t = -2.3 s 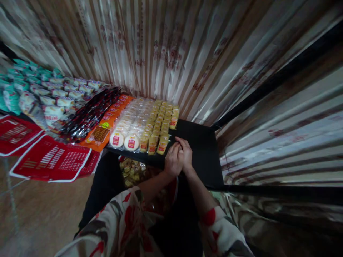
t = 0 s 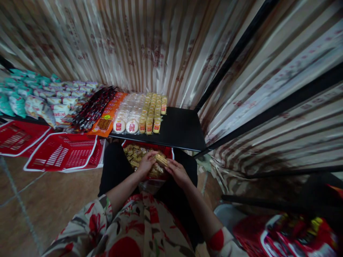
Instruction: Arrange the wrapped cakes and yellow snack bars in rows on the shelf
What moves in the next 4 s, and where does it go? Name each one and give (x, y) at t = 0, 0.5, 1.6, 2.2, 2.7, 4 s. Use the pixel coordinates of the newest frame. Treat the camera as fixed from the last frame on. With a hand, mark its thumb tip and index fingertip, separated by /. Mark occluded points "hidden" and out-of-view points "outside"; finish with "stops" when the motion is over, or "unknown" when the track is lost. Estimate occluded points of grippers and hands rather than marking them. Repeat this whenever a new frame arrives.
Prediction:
yellow wrapped snack bar: (161, 160) (165, 157) (163, 161) (164, 158) (170, 141) (168, 111)
left hand: (157, 160)/(158, 153) (160, 155)/(159, 151) (160, 160)/(158, 156) (160, 158)/(157, 154) (166, 147)/(161, 143) (171, 121)/(169, 118)
right hand: (167, 161)/(167, 160) (170, 160)/(171, 156) (168, 164)/(169, 159) (169, 161)/(171, 156) (175, 142)/(178, 137) (169, 114)/(170, 111)

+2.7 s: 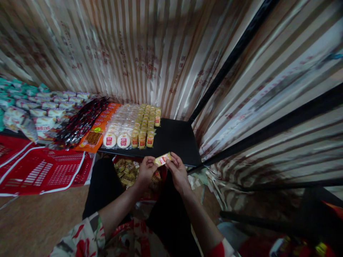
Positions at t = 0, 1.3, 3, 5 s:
yellow wrapped snack bar: (163, 159) (161, 124) (158, 124) (158, 124)
left hand: (159, 165)/(154, 161) (164, 135)/(163, 132) (166, 138)/(165, 134) (144, 180)/(146, 179)
right hand: (168, 161)/(171, 154) (162, 127)/(163, 124) (165, 133)/(165, 130) (151, 178)/(151, 173)

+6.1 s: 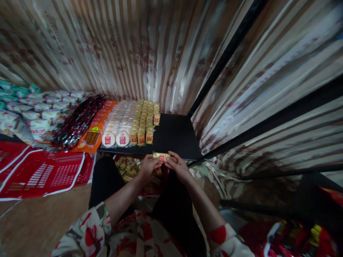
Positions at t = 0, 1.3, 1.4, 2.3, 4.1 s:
yellow wrapped snack bar: (161, 157) (159, 122) stops
right hand: (167, 159)/(168, 153) (159, 125)/(160, 118) (159, 124)/(160, 118) (159, 123)/(158, 119) (155, 179)/(154, 171)

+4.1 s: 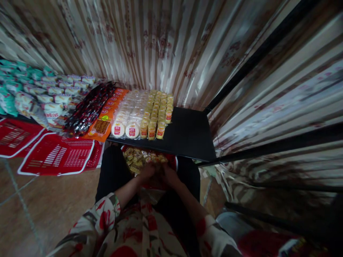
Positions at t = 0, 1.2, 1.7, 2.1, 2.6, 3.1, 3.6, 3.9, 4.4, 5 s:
yellow wrapped snack bar: hidden (174, 153) (179, 140) (174, 127) (170, 121) stops
right hand: (162, 174)/(161, 166) (182, 157)/(178, 156) (182, 145)/(182, 141) (177, 130)/(176, 128) (172, 124)/(172, 121) (171, 123)/(172, 119) (171, 124)/(173, 120) (175, 133)/(175, 129) (152, 177)/(149, 175) (148, 173)/(145, 167)

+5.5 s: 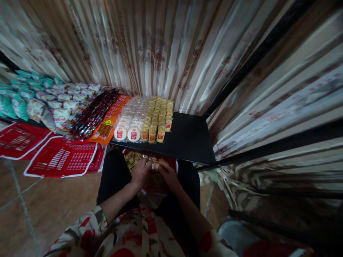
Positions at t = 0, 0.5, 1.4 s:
yellow wrapped snack bar: (155, 166) (171, 157) (175, 151)
left hand: (148, 169)/(153, 163) (165, 159)/(168, 148) (174, 153)/(171, 152)
right hand: (159, 167)/(157, 163) (179, 161)/(178, 158) (182, 153)/(180, 152)

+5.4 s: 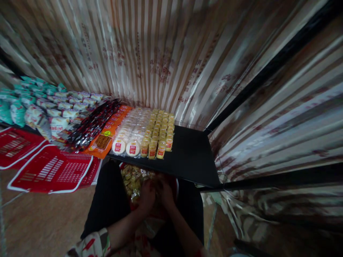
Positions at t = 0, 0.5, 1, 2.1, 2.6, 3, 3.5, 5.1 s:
yellow wrapped snack bar: hidden (166, 179) (173, 159) (169, 147) stops
left hand: (151, 188)/(154, 181) (160, 186)/(164, 176) (167, 176)/(173, 164) (169, 168)/(170, 155) (168, 167)/(170, 154) (161, 182)/(167, 178) unknown
right hand: (156, 183)/(155, 179) (169, 183)/(169, 177) (177, 159)/(178, 153) (172, 152)/(172, 145) (170, 152)/(170, 148) (171, 166)/(171, 161) (145, 187)/(142, 182) (152, 191)/(149, 187)

